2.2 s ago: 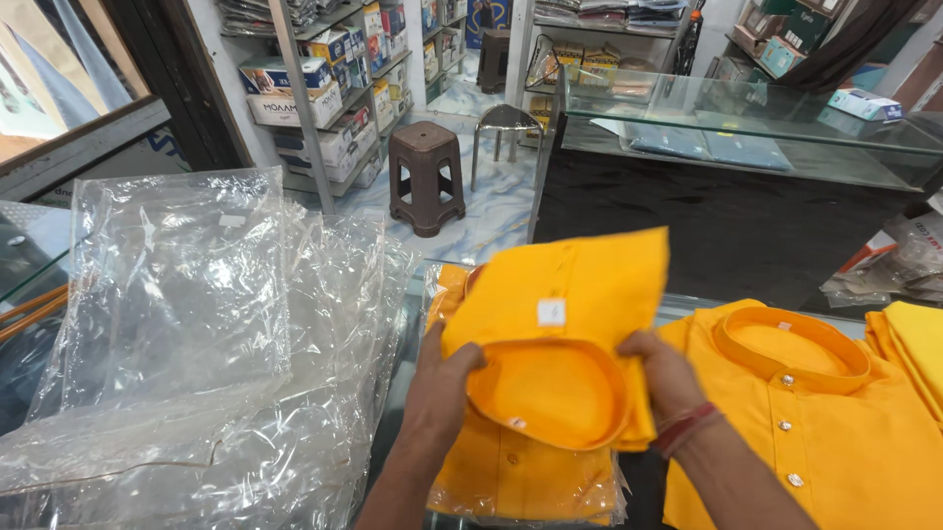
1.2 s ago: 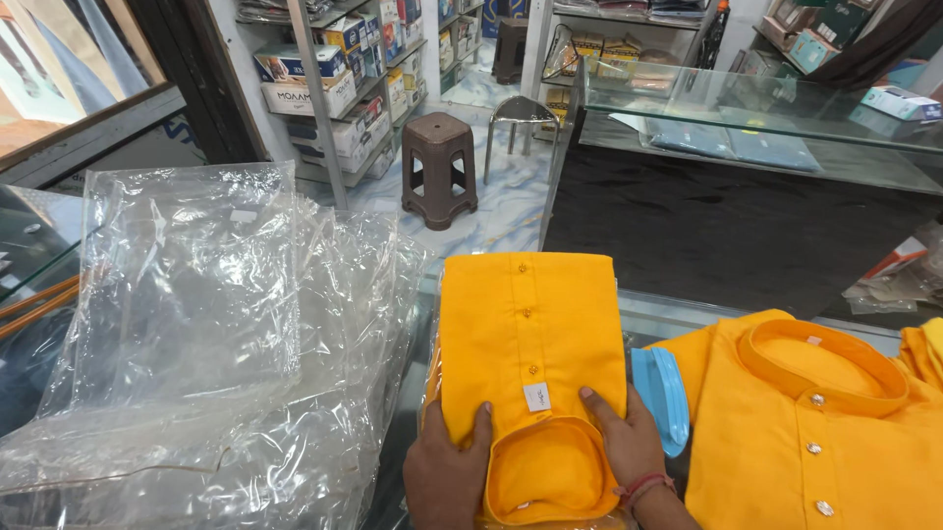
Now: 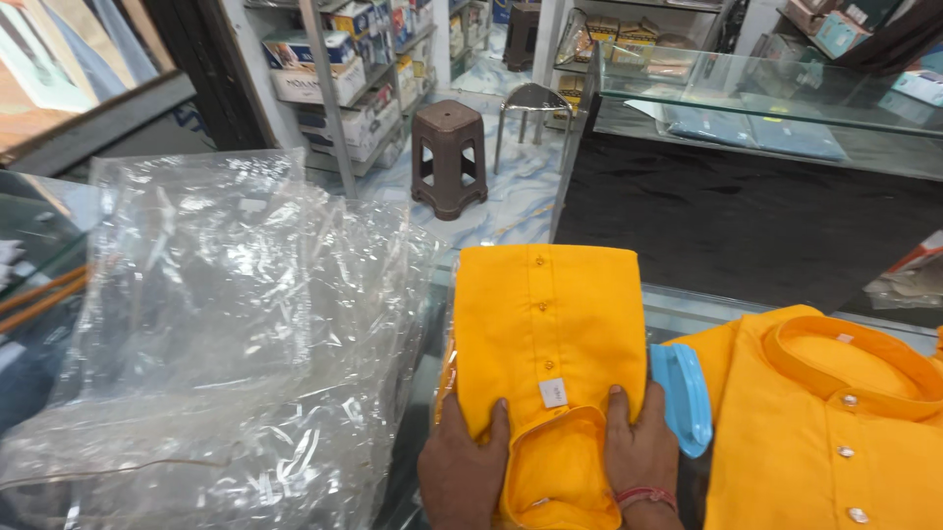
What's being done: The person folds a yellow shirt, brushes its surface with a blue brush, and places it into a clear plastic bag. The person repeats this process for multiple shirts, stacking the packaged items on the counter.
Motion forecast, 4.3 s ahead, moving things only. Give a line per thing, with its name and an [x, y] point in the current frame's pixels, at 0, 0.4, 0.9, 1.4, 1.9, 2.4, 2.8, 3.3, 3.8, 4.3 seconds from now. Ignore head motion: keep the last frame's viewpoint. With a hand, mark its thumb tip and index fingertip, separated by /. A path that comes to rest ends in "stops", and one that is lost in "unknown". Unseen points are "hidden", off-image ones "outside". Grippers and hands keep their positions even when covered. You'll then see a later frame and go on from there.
clear plastic bag: [199, 302] [199, 302] [191, 303] [216, 298] [280, 304] [476, 335] [480, 339] [475, 341] [472, 326] [409, 323]
left hand: [500, 404]/[459, 394] [428, 400]/[414, 365] [351, 379]/[318, 392] [346, 404]/[334, 383] [398, 410]/[389, 369] [437, 405]/[386, 361] [411, 396]/[356, 361] [402, 374]/[392, 382] [393, 371]/[378, 380] [305, 377]/[271, 380]
right hand: [617, 391]/[633, 389] [618, 373]/[660, 341] [566, 366]/[558, 353] [454, 376]/[436, 353] [391, 323]/[377, 335] [557, 354]/[580, 315] [552, 364]/[571, 342] [564, 349]/[584, 354] [554, 366]/[555, 345] [486, 352]/[483, 329]

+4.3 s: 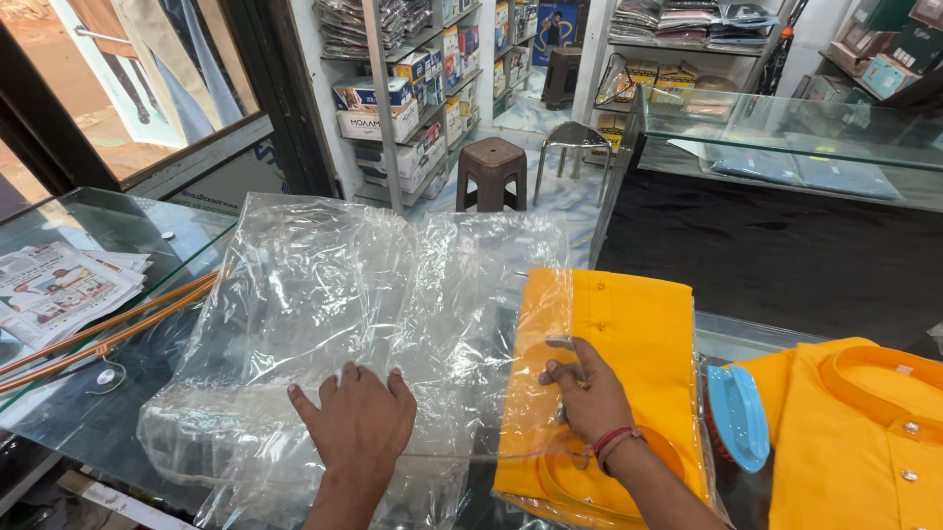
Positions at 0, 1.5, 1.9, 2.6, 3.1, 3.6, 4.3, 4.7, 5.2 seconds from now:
folded yellow shirt: [604, 390] [604, 390] [604, 390] [602, 390] [609, 389] [716, 365] [617, 367] [624, 364] [663, 379]
clear plastic bag: [483, 336] [493, 343] [520, 332] [532, 329] [528, 327] [545, 333] [542, 349] [541, 343] [560, 339]
clear plastic bag: [302, 336] [437, 330] [442, 330] [415, 331] stops
left hand: [392, 379]/[359, 382] [414, 351]/[391, 326] [377, 366]/[359, 351] [580, 414]/[549, 373] [569, 420]/[541, 379] [582, 409]/[554, 369] [554, 403]/[533, 389] [581, 432]/[571, 397] [596, 504]/[584, 452]
right hand: [550, 367]/[546, 346] [576, 361]/[569, 363] [611, 359]/[610, 344] [643, 382]/[702, 366] [633, 382]/[647, 362] [764, 347]/[772, 318] [661, 362]/[665, 342] [599, 380]/[651, 320] [652, 392]/[660, 362]

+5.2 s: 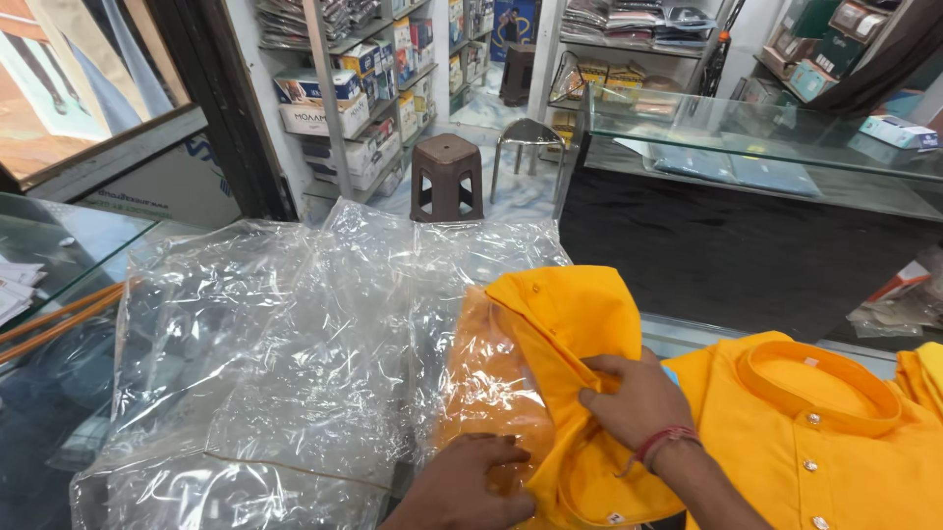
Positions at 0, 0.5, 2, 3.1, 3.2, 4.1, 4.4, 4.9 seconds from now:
folded yellow shirt: [582, 386] [566, 410] [651, 427] [632, 430] [623, 432] [573, 444] [562, 428] [557, 416]
clear plastic bag: [486, 346] [487, 344] [499, 314] [522, 319] [523, 317] [510, 341] stops
left hand: [524, 512]/[518, 457] [519, 496]/[531, 451] [517, 342]/[510, 350] [591, 418]/[583, 401] [613, 431]/[603, 407] [560, 475]/[557, 429] [544, 467]/[538, 425] [605, 490]/[617, 446]
right hand: [583, 394]/[593, 363] [538, 457]/[555, 407] [678, 473]/[653, 444] [630, 448]/[631, 430] [623, 449]/[623, 425] [604, 442]/[629, 398] [619, 412]/[614, 406] [606, 395]/[613, 395]

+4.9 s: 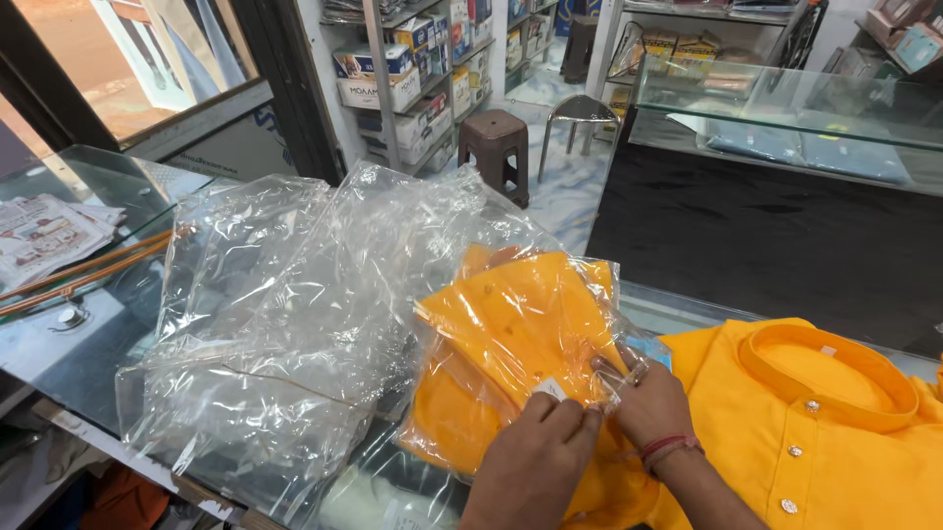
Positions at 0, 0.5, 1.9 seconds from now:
folded yellow shirt: [551, 383] [543, 374] [529, 352]
left hand: [570, 447]/[589, 408] [530, 444]/[558, 408] [514, 415]/[529, 375]
right hand: [601, 367]/[612, 369] [601, 350]/[596, 336] [589, 402]/[591, 376]

